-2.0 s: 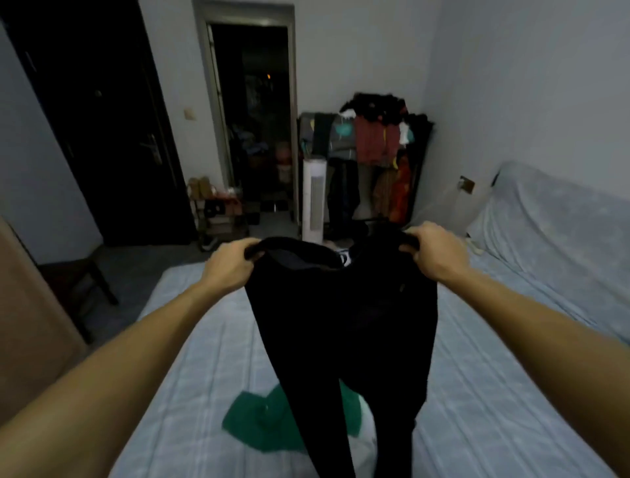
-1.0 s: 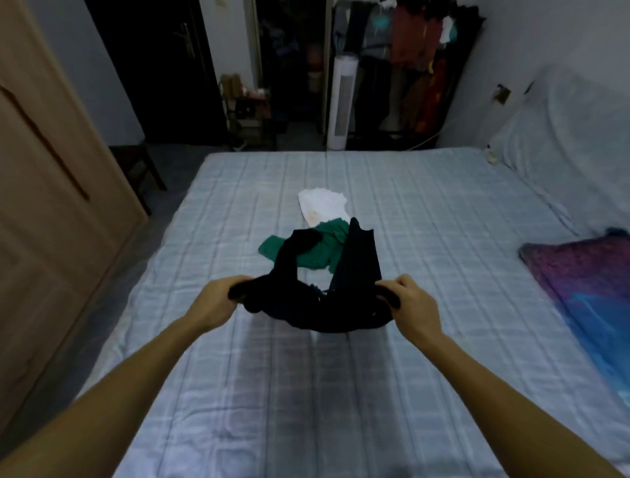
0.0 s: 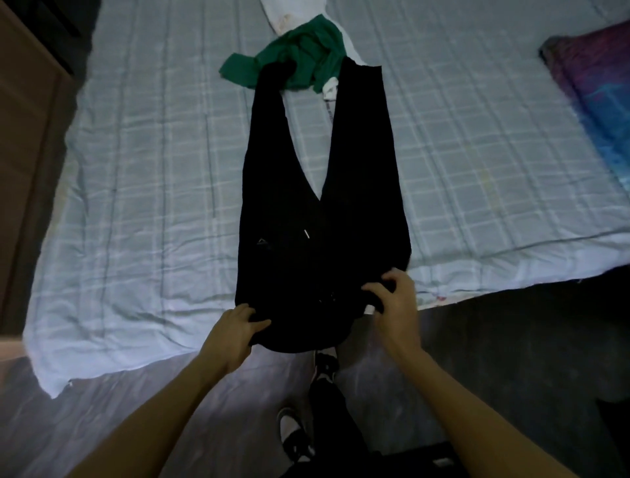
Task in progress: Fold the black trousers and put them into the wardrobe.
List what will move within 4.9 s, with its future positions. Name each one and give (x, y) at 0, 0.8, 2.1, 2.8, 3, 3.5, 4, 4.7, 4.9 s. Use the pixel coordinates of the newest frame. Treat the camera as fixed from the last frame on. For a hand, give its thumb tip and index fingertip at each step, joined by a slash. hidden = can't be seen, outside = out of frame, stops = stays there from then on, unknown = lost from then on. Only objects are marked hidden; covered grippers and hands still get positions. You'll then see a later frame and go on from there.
black trousers: (320, 237) (277, 218) (288, 168) (277, 123) (278, 133) (275, 112) (274, 125) (279, 162) (279, 171)
left hand: (241, 349)/(267, 326) (255, 307)/(247, 306) (321, 156)/(317, 139) (265, 88)/(268, 90) (262, 93)/(259, 95) (255, 73)/(256, 77) (262, 67)/(261, 67) (276, 163)/(273, 158) (275, 204)/(269, 194)
right hand: (375, 305)/(368, 284) (292, 324)/(285, 303) (335, 126)/(353, 124) (265, 64)/(268, 46) (285, 89)/(289, 76) (289, 36)/(297, 30) (270, 98)/(271, 84) (279, 159)/(279, 143) (280, 195)/(279, 173)

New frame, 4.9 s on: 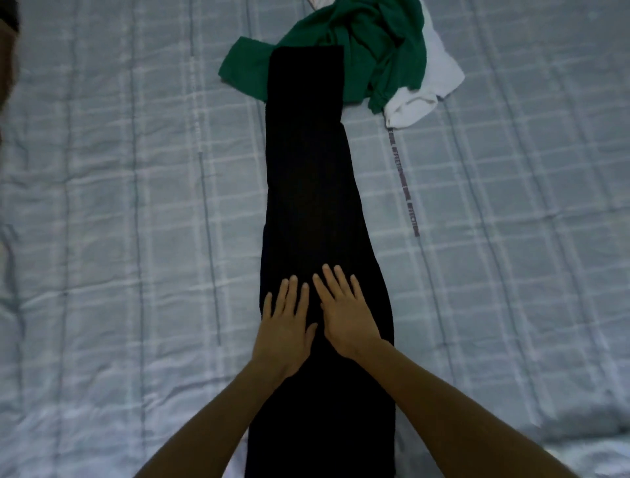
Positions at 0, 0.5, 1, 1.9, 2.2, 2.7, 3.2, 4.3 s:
black trousers: (317, 261) (325, 323) (321, 370) (318, 406) (315, 416) (314, 423) (322, 346) (312, 408)
left hand: (311, 322)/(300, 293) outside/(314, 441) outside outside outside outside (286, 468)/(281, 426) (303, 467)/(302, 449)
right hand: (320, 306)/(317, 269) (334, 473)/(334, 425) outside outside outside outside (337, 469)/(353, 440) outside/(369, 468)

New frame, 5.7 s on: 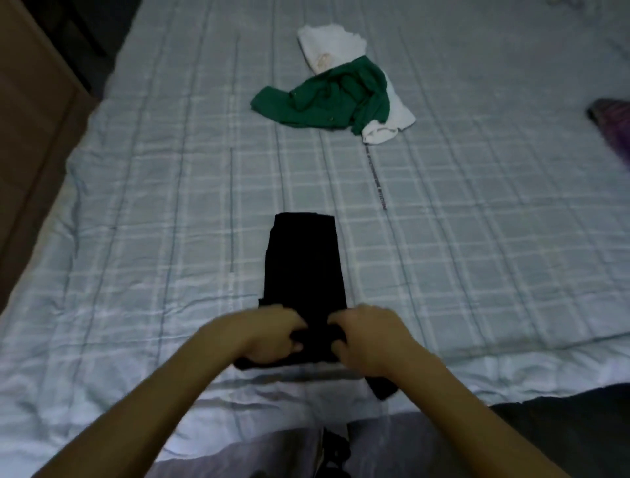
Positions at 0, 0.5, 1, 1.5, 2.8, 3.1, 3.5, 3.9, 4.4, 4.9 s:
black trousers: (307, 291) (321, 227) (321, 219) (309, 231) hidden hidden hidden hidden hidden hidden
left hand: (300, 340)/(308, 335) (309, 278)/(304, 236) (307, 277)/(309, 229) (276, 275)/(295, 234) unknown
right hand: (332, 335)/(330, 327) (326, 274)/(328, 240) (317, 265)/(319, 224) (326, 271)/(316, 234) unknown

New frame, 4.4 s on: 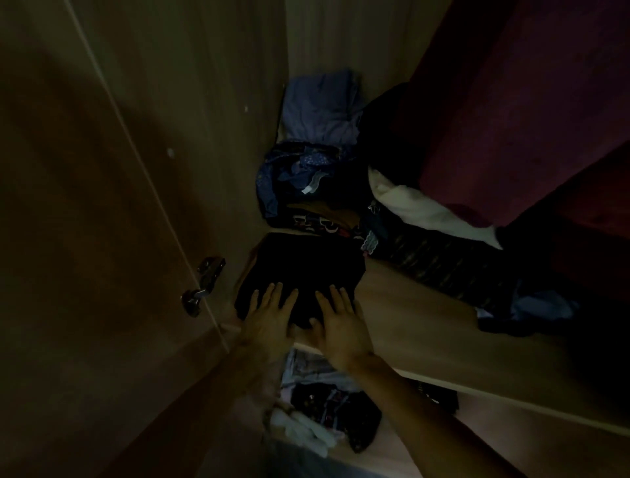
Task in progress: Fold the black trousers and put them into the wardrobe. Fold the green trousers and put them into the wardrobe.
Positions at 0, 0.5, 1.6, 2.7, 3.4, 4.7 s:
black trousers: (303, 274) (321, 330) hidden hidden hidden hidden
left hand: (290, 331)/(292, 297) (338, 426)/(314, 373) unknown
right hand: (313, 316)/(319, 290) (368, 403)/(360, 352) unknown

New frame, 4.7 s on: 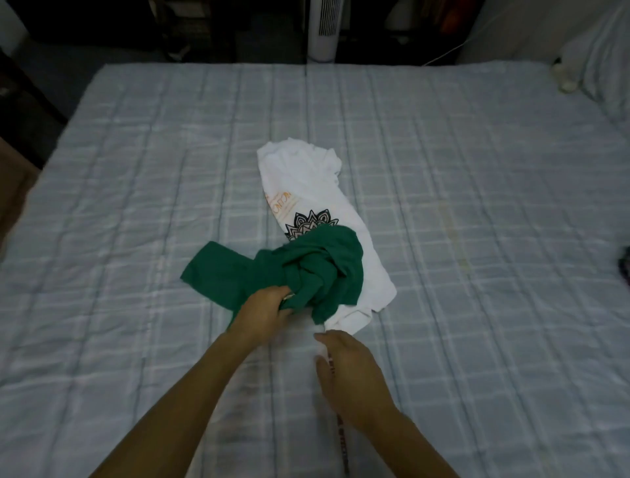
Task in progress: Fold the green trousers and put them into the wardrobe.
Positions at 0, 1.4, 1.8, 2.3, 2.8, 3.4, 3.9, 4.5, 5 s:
green trousers: (290, 273) hidden hidden hidden hidden hidden outside outside outside

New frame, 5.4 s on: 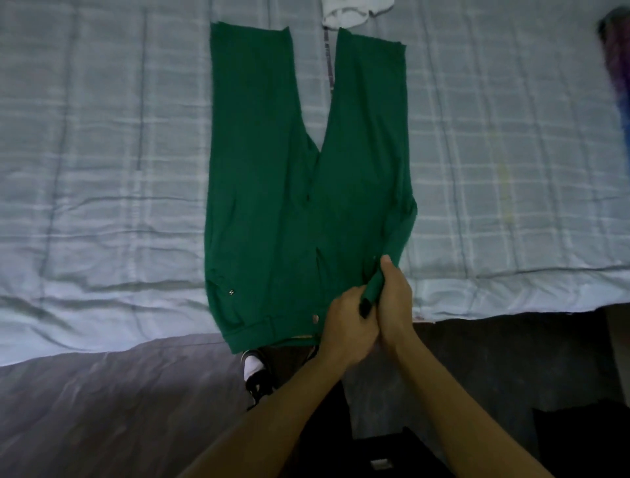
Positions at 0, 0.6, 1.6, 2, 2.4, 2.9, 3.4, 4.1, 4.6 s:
green trousers: (310, 192) (249, 202) (273, 169) (273, 149) (262, 110) (259, 156) (256, 199) (261, 218) (252, 198)
left hand: (377, 296)/(381, 299) (201, 339)/(179, 328) (289, 140)/(286, 121) (296, 118)/(295, 98) (222, 43)/(222, 55) (249, 133)/(245, 117) (232, 288)/(227, 259) (243, 330)/(251, 289) (220, 334)/(241, 312)
right hand: (381, 258)/(365, 258) (262, 288)/(267, 271) (322, 136)/(331, 134) (337, 101)/(355, 106) outside (263, 143)/(267, 126) (249, 284)/(256, 260) (281, 340)/(275, 289) (272, 338)/(260, 283)

